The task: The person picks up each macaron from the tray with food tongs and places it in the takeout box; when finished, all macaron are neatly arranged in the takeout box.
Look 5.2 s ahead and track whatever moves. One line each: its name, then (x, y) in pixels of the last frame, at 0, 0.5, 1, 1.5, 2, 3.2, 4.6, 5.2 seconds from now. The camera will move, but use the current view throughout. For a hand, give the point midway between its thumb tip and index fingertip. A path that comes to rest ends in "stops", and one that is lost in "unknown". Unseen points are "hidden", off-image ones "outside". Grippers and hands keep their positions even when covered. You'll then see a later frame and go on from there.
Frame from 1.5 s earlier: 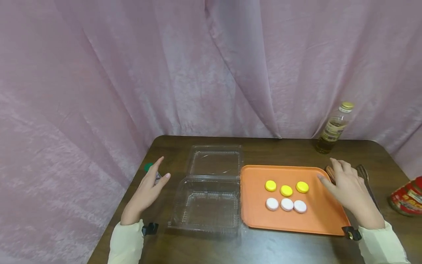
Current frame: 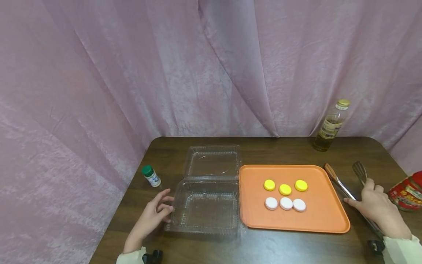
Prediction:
metal food tongs: (360, 197) (363, 192) (357, 182) (348, 185) (338, 192) (324, 195) (299, 184) (277, 182)
yellow macaron: (301, 186) (301, 186) (301, 186) (301, 186) (301, 186) (301, 184) (274, 173) (251, 172)
right hand: (354, 188) (363, 189) (358, 183) (344, 185) (335, 193) (324, 197) (297, 184) (273, 180)

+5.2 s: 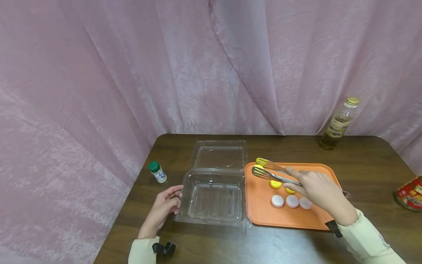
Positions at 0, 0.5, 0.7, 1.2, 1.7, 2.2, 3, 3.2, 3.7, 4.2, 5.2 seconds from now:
metal food tongs: (290, 178) (267, 175) (258, 176) (237, 177) (228, 183) (227, 183) (227, 185) (228, 185) (232, 183) (247, 183) (293, 182)
yellow macaron: (258, 169) (238, 169) (229, 171) (211, 176) (203, 186) stops
right hand: (281, 178) (260, 176) (251, 176) (232, 178) (221, 185) (219, 186) (220, 189) (220, 188) (227, 186) (241, 185) (285, 180)

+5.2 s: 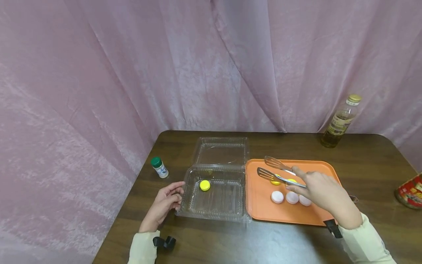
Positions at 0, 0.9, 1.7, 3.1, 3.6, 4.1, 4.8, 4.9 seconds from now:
metal food tongs: (293, 178) (302, 183) (302, 184) (272, 183) (259, 180) (247, 179) (242, 182) (242, 182)
yellow macaron: (275, 180) (275, 180) (274, 180) (243, 179) (231, 178) (221, 179) (220, 185) (219, 185)
right hand: (285, 177) (294, 185) (294, 188) (265, 184) (253, 183) (241, 180) (236, 184) (236, 184)

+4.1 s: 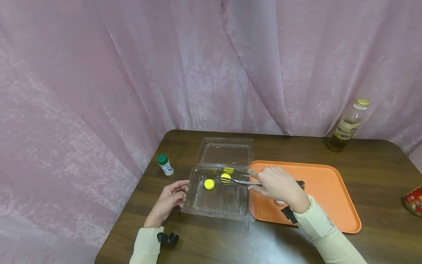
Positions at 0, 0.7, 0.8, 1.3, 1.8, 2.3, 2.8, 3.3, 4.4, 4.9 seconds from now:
metal food tongs: (252, 179) (247, 183) (246, 182) (247, 182) (251, 181) (266, 170) (285, 171) (300, 176) (329, 195) (325, 196)
right hand: (246, 180) (240, 184) (240, 184) (240, 184) (247, 181) (259, 171) (277, 169) (291, 175) (317, 194) (317, 198)

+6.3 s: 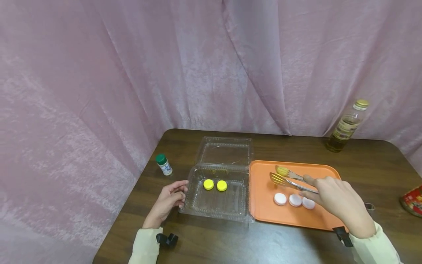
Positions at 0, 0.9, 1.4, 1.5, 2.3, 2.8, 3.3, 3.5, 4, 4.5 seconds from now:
metal food tongs: (307, 186) (286, 181) (270, 181) (268, 182) (257, 182) (258, 182) (267, 182) (278, 182) (300, 189) (310, 204)
yellow macaron: (277, 178) (254, 176) (241, 179) (238, 180) (234, 185) stops
right hand: (298, 188) (276, 183) (261, 184) (259, 185) (251, 187) (252, 187) (259, 184) (266, 182) (287, 188) (300, 203)

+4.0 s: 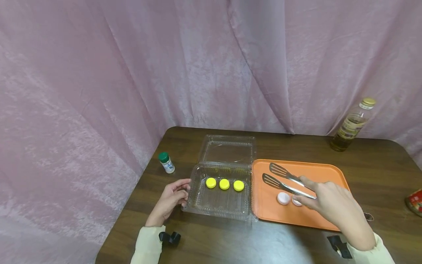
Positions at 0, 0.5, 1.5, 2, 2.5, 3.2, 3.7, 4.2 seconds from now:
metal food tongs: (304, 188) (315, 204) (314, 212) (314, 209) (309, 192) (280, 184) (261, 181) (255, 193)
pale pink macaron: (284, 198) (284, 198) (284, 198) (281, 195) (275, 179) (248, 172) (228, 191) (218, 197)
right hand: (291, 187) (303, 203) (304, 214) (305, 211) (296, 193) (271, 184) (252, 182) (247, 195)

